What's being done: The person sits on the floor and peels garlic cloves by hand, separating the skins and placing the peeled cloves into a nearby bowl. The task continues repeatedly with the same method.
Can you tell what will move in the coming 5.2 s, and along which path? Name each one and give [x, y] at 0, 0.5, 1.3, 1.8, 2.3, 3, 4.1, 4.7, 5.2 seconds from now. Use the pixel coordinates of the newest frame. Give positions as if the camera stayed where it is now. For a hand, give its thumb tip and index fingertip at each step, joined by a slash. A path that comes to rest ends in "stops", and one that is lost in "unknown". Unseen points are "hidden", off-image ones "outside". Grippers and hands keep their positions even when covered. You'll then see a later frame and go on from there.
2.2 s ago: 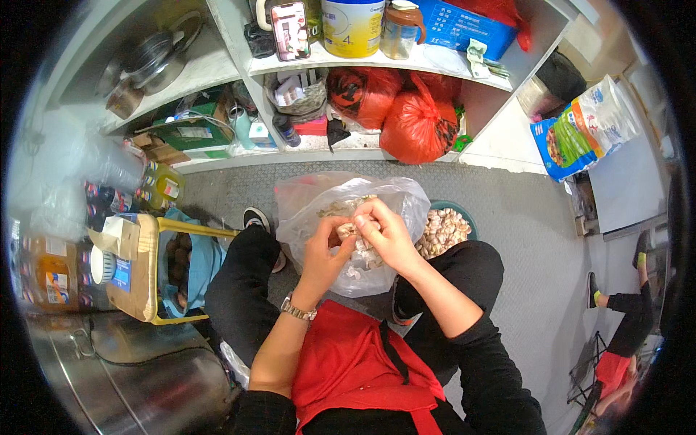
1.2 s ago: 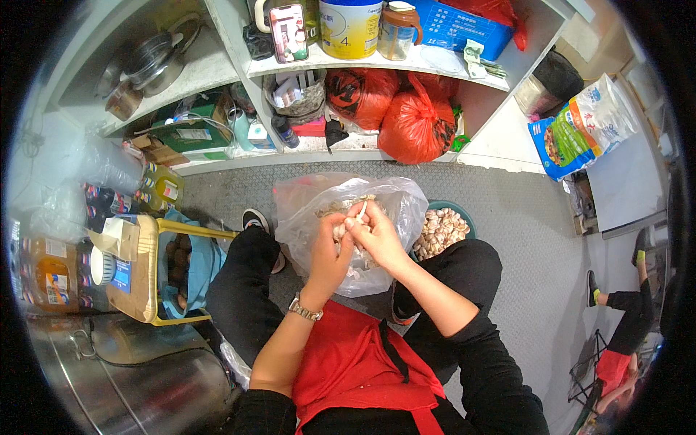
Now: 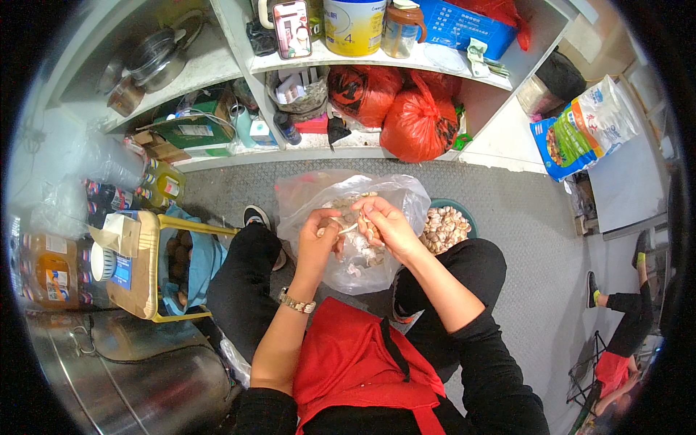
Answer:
garlic bulb: [363, 225] [356, 227] [365, 219] [358, 230] [367, 227] [338, 231] [343, 222] [340, 228] [354, 231]
left hand: [336, 218]/[339, 221] [350, 226]/[352, 230] [330, 214]/[340, 228] [364, 241]/[353, 242] [345, 223]/[355, 232] [345, 224]/[351, 225] [335, 221]/[342, 211] [333, 224]/[337, 219] [356, 242]/[350, 226]
right hand: [366, 206]/[356, 210] [359, 215]/[347, 214] [364, 207]/[355, 204] [358, 222]/[351, 219] [367, 206]/[358, 216] [417, 215]/[411, 227] [351, 219]/[346, 218] [364, 205]/[369, 224] [361, 215]/[351, 221]

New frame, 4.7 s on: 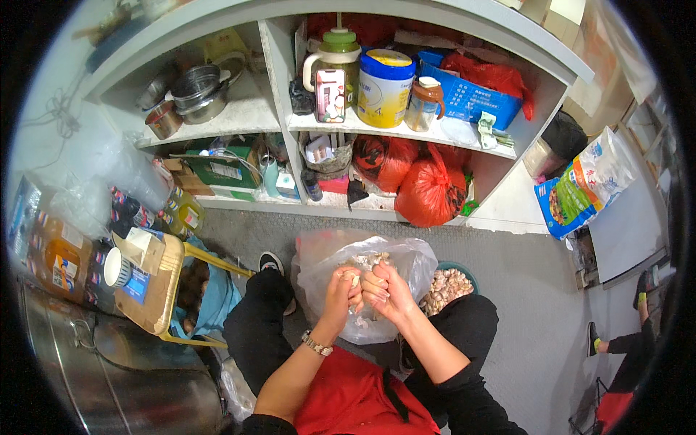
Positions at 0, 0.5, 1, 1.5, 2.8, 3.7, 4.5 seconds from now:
left hand: [353, 276]/[356, 273] [372, 294]/[368, 280] [361, 281]/[360, 271] [349, 276]/[345, 272] [333, 266]/[350, 286] [350, 273]/[357, 289] [358, 286]/[359, 294]
right hand: [381, 262]/[384, 279] [378, 271]/[368, 276] [379, 278]/[369, 273] [361, 282]/[357, 293] [374, 276]/[376, 270] [367, 278]/[358, 273] [364, 290]/[364, 271]

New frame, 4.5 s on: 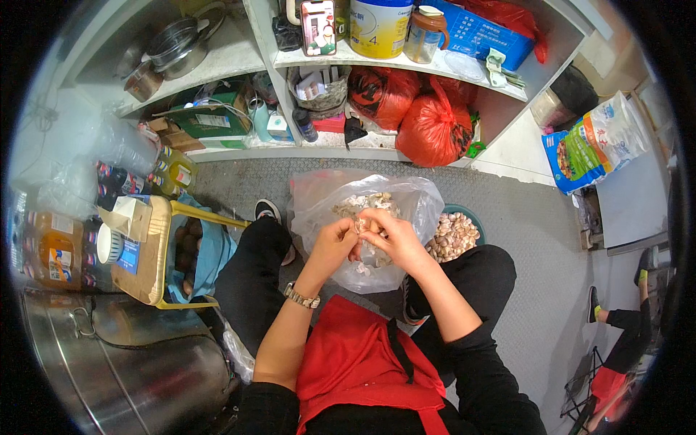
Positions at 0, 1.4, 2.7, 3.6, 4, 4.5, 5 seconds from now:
garlic bulb: [359, 226] [451, 203] hidden hidden hidden hidden hidden
left hand: [357, 230]/[359, 239] [347, 220]/[343, 228] [195, 276]/[198, 263] [281, 343]/[284, 342] [286, 342]/[287, 341] [288, 335]/[287, 334] [277, 360]/[275, 359]
right hand: [364, 235]/[364, 213] [464, 194]/[446, 195] [495, 247]/[486, 245] [464, 164]/[457, 162] [472, 165]/[465, 163] stops

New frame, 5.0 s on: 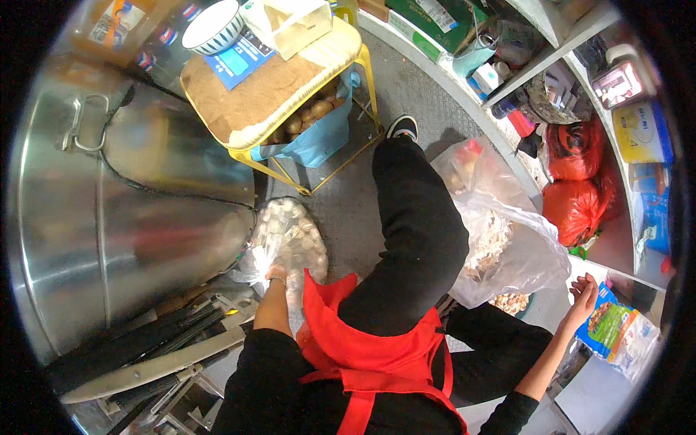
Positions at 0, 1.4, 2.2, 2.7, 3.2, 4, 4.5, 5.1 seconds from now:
whole white garlic bulb: hidden [511, 273] [507, 266] [515, 268] [507, 256] [513, 249] [516, 251] [518, 255]
left hand: [287, 263]/[284, 260] [516, 280]/[519, 262] [518, 250]/[507, 263] [525, 248]/[516, 270] [513, 232]/[503, 250] [514, 232]/[510, 241] [520, 233]/[514, 240] [529, 235]/[523, 251]
right hand: [591, 284]/[587, 275] [528, 280]/[516, 281] [511, 273]/[517, 272] [525, 260]/[523, 261] [512, 265]/[520, 265] [523, 261]/[524, 261] [520, 266]/[526, 265] [520, 261]/[521, 259]

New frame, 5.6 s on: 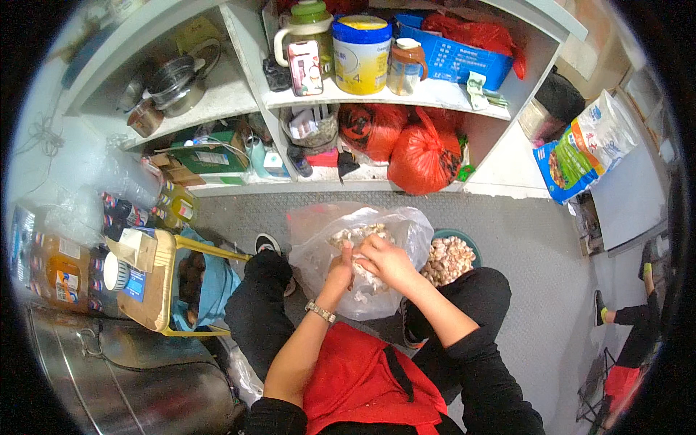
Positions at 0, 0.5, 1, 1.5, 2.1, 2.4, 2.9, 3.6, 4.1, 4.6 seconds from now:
left hand: [345, 240]/[356, 264] [361, 250]/[352, 244] [368, 254]/[358, 246] [359, 249]/[359, 244] [359, 252]/[360, 246] [363, 255]/[367, 251] [363, 256]/[363, 257] [343, 244]/[357, 253] [354, 252]/[358, 249] [359, 247]/[365, 255]
right hand: [361, 262]/[361, 252] [367, 255]/[372, 252] [369, 253]/[374, 254] [369, 255]/[378, 251] [370, 258]/[374, 254] [375, 259]/[378, 262] [369, 265]/[373, 267] [383, 246]/[386, 248] [378, 248]/[383, 246] [359, 260]/[366, 265]

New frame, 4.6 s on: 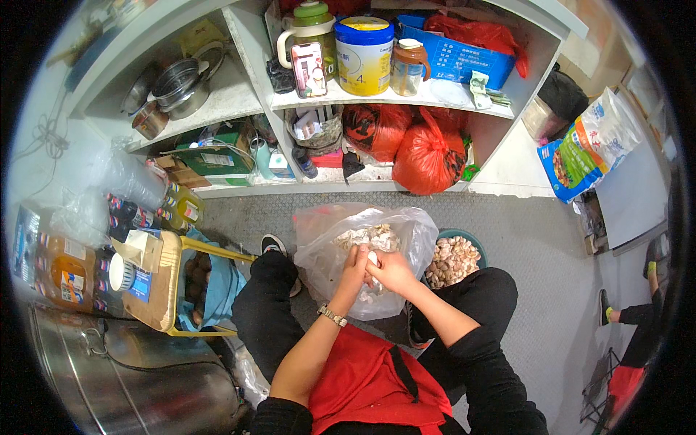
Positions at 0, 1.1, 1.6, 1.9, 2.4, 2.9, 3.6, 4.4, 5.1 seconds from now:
left hand: [364, 247]/[370, 255] [362, 250]/[371, 255] [350, 242]/[362, 248] [353, 245]/[367, 257] [352, 243]/[362, 243] [352, 246]/[360, 248] [356, 248]/[357, 248] [352, 244]/[363, 251] [352, 244]/[364, 249]
right hand: [365, 260]/[371, 265] [376, 259]/[370, 267] [373, 252]/[375, 257] [386, 246]/[391, 250] [390, 245]/[395, 231] [370, 257]/[377, 256] [374, 255]/[380, 253] [371, 253]/[375, 257] [374, 259]/[373, 253]

